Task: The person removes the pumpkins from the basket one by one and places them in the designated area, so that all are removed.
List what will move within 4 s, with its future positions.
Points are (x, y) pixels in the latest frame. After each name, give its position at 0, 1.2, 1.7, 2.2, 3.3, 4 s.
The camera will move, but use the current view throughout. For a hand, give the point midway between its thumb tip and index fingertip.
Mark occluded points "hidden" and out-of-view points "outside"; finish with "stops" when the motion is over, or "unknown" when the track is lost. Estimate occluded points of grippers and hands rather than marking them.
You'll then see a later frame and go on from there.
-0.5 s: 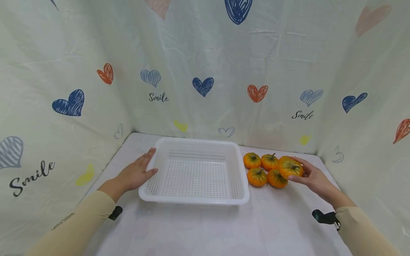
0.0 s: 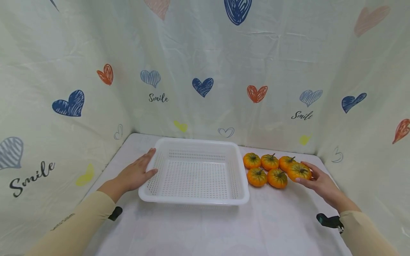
small orange pumpkin: (299, 173) (302, 181) (300, 182) stops
right hand: (298, 172) (303, 181) stops

